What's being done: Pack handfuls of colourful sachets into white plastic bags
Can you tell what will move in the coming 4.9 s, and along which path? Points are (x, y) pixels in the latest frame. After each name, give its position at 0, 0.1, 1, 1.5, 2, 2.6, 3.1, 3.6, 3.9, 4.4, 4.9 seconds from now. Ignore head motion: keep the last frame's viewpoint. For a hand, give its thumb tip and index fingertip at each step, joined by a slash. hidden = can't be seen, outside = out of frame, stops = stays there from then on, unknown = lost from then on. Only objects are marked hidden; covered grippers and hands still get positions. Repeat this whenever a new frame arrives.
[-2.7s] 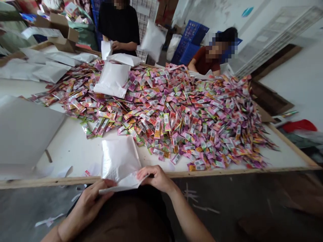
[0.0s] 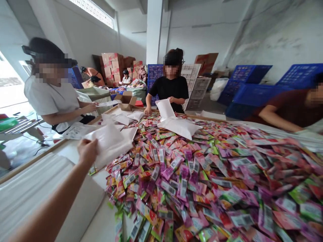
white plastic bag: (108, 143) (107, 143) (87, 149) stops
white plastic bag: (180, 127) (180, 127) (182, 123) (138, 118) (136, 123) stops

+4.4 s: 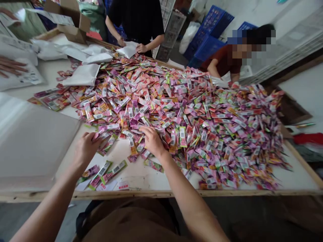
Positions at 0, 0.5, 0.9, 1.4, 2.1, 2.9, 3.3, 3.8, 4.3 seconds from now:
bunch of colourful sachets: (98, 139) (94, 150) (129, 161) (134, 156) (137, 159) (44, 185) (35, 191) (33, 192) (35, 190)
left hand: (103, 139)/(98, 141) (101, 156)/(96, 155) (139, 157)/(134, 157) (138, 156)/(136, 156) (140, 163)/(140, 161) (59, 177)/(57, 171) (44, 184)/(46, 178) stops
right hand: (145, 139)/(137, 135) (137, 160)/(136, 160) (151, 158)/(151, 158) (156, 167)/(159, 172) (154, 172)/(155, 174) (112, 149)/(112, 150) (106, 176)/(103, 174) (98, 171)/(99, 172) (95, 152)/(97, 153)

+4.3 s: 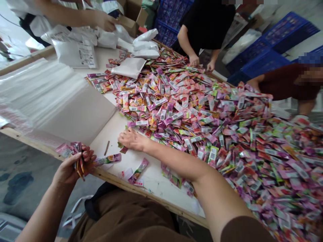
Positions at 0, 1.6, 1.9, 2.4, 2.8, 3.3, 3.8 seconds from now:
bunch of colourful sachets: (76, 157) hidden (96, 148) (116, 155) (112, 157) (135, 163) (141, 168)
right hand: (122, 140)/(122, 142) (158, 152)/(156, 150) (143, 165)/(143, 160) (139, 173)/(130, 157) (136, 161)/(136, 156) (140, 168)/(143, 157) (152, 158)/(146, 150)

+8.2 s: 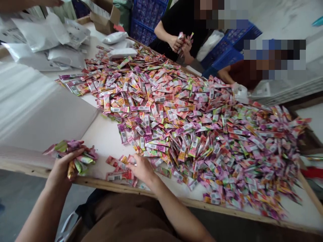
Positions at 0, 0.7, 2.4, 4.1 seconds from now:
bunch of colourful sachets: (81, 155) (74, 156) (120, 162) (143, 157)
right hand: (127, 164)/(130, 157) (128, 155)/(129, 153) (127, 172)/(129, 141) (147, 166)/(155, 149)

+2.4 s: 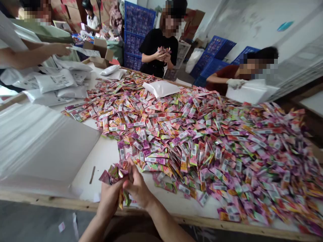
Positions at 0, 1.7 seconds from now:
bunch of colourful sachets: (118, 179) (141, 172)
left hand: (127, 175)/(122, 166) (140, 175)/(138, 175)
right hand: (123, 187)/(126, 157) (146, 180)/(151, 161)

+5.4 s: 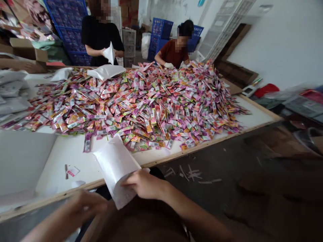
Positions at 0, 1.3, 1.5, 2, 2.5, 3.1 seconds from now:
white plastic bag: (118, 169) (125, 165) (120, 162) (116, 158) (116, 158) (112, 156)
left hand: (106, 202)/(106, 198) (116, 191)/(130, 180) (118, 192)/(126, 184) (113, 175)/(105, 187) (116, 166)/(105, 166) (114, 165)/(112, 162)
right hand: (128, 183)/(123, 186) (188, 162)/(187, 165) (132, 161)/(131, 169) (132, 158)/(140, 163) (131, 162)/(133, 158) (144, 147)/(149, 141)

